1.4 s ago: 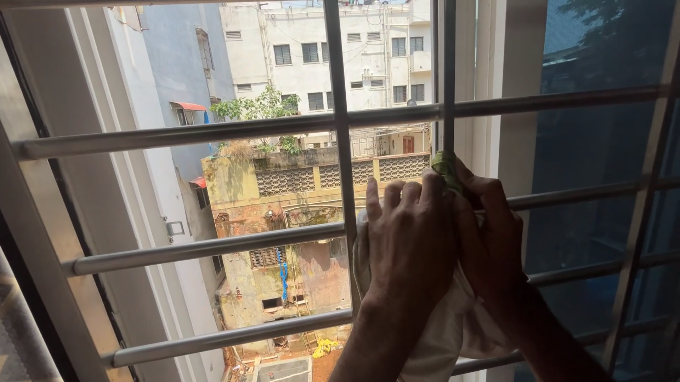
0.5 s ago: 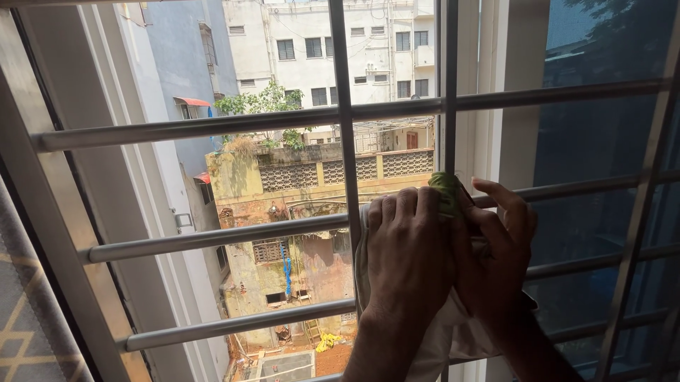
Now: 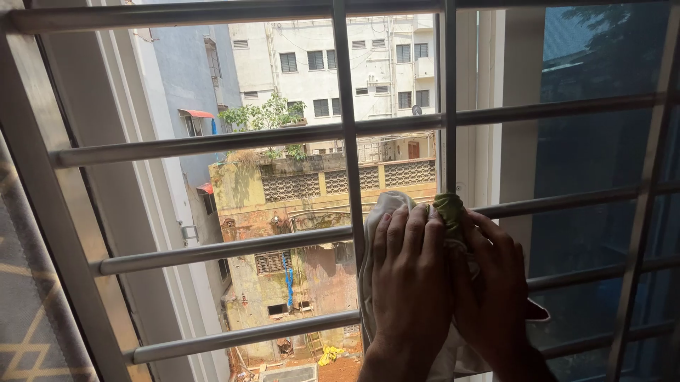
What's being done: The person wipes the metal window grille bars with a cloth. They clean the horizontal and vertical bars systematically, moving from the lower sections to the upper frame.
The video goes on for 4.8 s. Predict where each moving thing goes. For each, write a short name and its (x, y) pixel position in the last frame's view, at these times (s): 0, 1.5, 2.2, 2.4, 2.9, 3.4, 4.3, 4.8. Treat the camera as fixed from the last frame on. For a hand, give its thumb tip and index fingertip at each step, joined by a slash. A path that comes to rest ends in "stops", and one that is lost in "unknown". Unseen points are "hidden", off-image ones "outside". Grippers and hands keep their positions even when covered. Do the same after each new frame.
white, green and red cleaning cloth: (450, 286) (439, 292) (438, 295) (434, 281) (428, 277) (438, 300) (438, 308) (421, 258)
left hand: (455, 242)/(433, 215) (445, 277)/(430, 232) (427, 218)/(418, 196) (416, 190)/(398, 179) (409, 193)/(400, 194) (415, 236)/(414, 228) (422, 242)/(418, 219) (401, 164)/(396, 146)
right hand: (457, 254)/(466, 217) (445, 280)/(453, 243) (445, 234)/(447, 192) (438, 205)/(433, 165) (438, 204)/(432, 170) (450, 234)/(444, 208) (443, 247)/(442, 218) (425, 167)/(420, 141)

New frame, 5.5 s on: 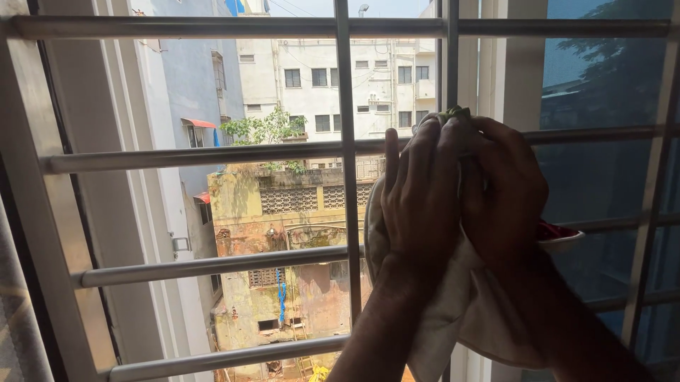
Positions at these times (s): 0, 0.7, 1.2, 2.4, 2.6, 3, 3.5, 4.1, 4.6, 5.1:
white, green and red cleaning cloth: (462, 260) (464, 222) (467, 246) (473, 253) (485, 244) (514, 274) (474, 321) (477, 378) (433, 317) (379, 305)
left hand: (461, 157)/(451, 120) (452, 108)/(431, 99) (463, 151)/(441, 144) (459, 135)/(448, 139) (462, 135)/(445, 127) (480, 169)/(462, 156) (443, 237)/(438, 212) (437, 297)/(431, 266) (415, 292)/(381, 283) (345, 289)/(339, 278)
right hand: (462, 151)/(459, 129) (474, 119)/(470, 83) (459, 153)/(463, 124) (471, 143)/(458, 151) (487, 137)/(483, 135) (484, 167)/(485, 162) (452, 232)/(452, 206) (442, 277)/(434, 266) (447, 281)/(435, 261) (382, 294)/(381, 266)

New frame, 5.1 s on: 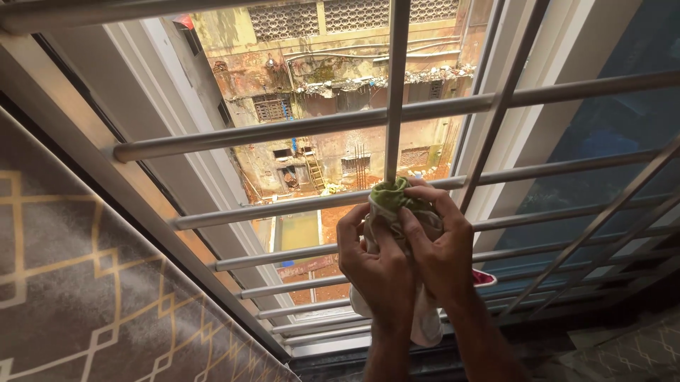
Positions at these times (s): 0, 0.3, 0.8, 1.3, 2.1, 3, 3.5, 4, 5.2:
white, green and red cleaning cloth: (402, 225) (388, 210) (386, 208) (386, 204) (413, 201) (390, 221) (395, 213) (441, 224) (458, 189)
left hand: (378, 215)/(372, 205) (367, 202)/(366, 187) (377, 205)/(370, 190) (380, 206)/(373, 192) (411, 205)/(409, 202) (389, 232)/(385, 218) (393, 227)/(409, 215) (423, 204)/(430, 200) (466, 186)/(460, 181)
right hand: (404, 214)/(405, 192) (388, 197)/(398, 178) (389, 201)/(395, 191) (389, 202)/(396, 191) (423, 208)/(424, 186) (398, 208)/(394, 186) (404, 209)/(398, 189) (451, 218)/(454, 201) (478, 179)/(469, 168)

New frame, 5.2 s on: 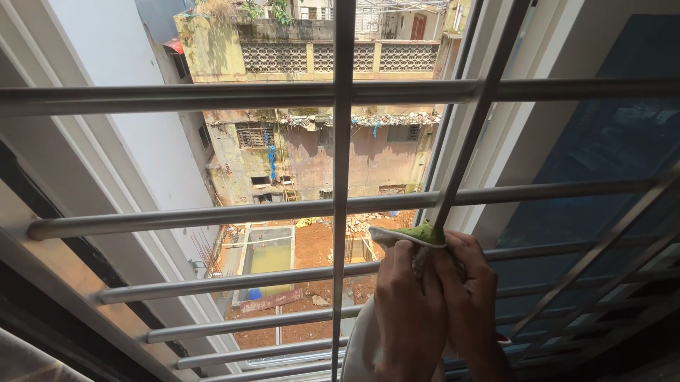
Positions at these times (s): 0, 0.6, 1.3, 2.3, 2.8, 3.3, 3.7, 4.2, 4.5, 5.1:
white, green and red cleaning cloth: (419, 260) (417, 255) (437, 247) (439, 270) (445, 270) (449, 232) (428, 252) (425, 257) (440, 277) (447, 274)
left hand: (427, 258)/(421, 250) (428, 264)/(425, 259) (440, 252)/(436, 239) (453, 274)/(440, 270) (461, 275)/(449, 255) (452, 228)/(448, 225) (438, 233)/(434, 238) (429, 250)/(426, 241) (464, 271)/(429, 234) (450, 256)/(430, 251)
right hand: (441, 249)/(432, 234) (444, 255)/(431, 255) (455, 246)/(445, 235) (458, 267)/(444, 262) (463, 269)/(460, 252) (470, 235)/(480, 220) (463, 237)/(461, 221) (451, 248)/(452, 237) (455, 239)/(451, 227) (454, 284)/(449, 251)

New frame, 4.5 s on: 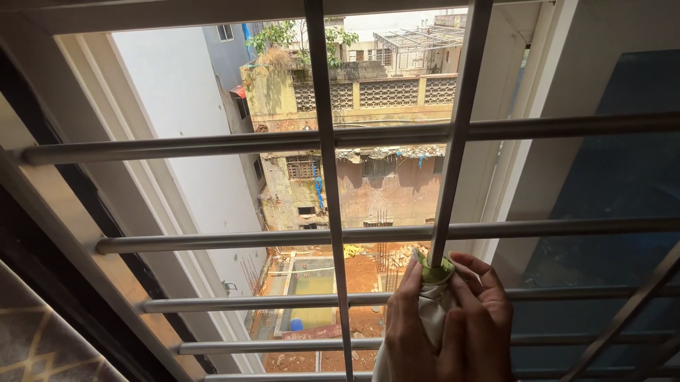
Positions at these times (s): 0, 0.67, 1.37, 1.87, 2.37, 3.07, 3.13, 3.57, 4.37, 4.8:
white, green and red cleaning cloth: (431, 308) (436, 305) (449, 332) (432, 288) (421, 286) (414, 283) (413, 283) (423, 281) (413, 284) (415, 292)
left hand: (448, 302)/(415, 262) (439, 287)/(420, 279) (413, 310)/(416, 300) (429, 286)/(387, 264) (434, 277)/(409, 256) (424, 280)/(412, 262) (427, 276)/(415, 259) (432, 268)/(426, 264) (423, 278)/(421, 275) (416, 293)/(416, 279)
right hand: (454, 271)/(453, 257) (442, 316)/(442, 281) unknown

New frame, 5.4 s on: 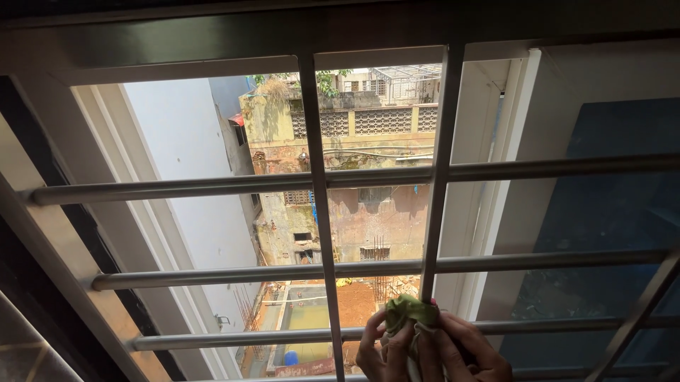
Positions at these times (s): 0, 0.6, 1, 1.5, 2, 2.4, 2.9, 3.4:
white, green and red cleaning cloth: (412, 327) (428, 292) (426, 299) (427, 318) (428, 330) (426, 343) (423, 301) (397, 271)
left hand: (422, 335)/(409, 321) (429, 307)/(422, 281) (430, 319)/(422, 290) (431, 333)/(423, 307) (424, 349)/(423, 324) (419, 354)/(413, 334) (420, 304)/(415, 281) (391, 277)/(395, 268)
right hand: (442, 334)/(437, 312) (460, 304)/(450, 285) (448, 311)/(444, 294) (449, 324)/(440, 309) (447, 334)/(440, 323) (442, 345)/(442, 334) (441, 301)/(446, 282) (401, 267)/(403, 239)

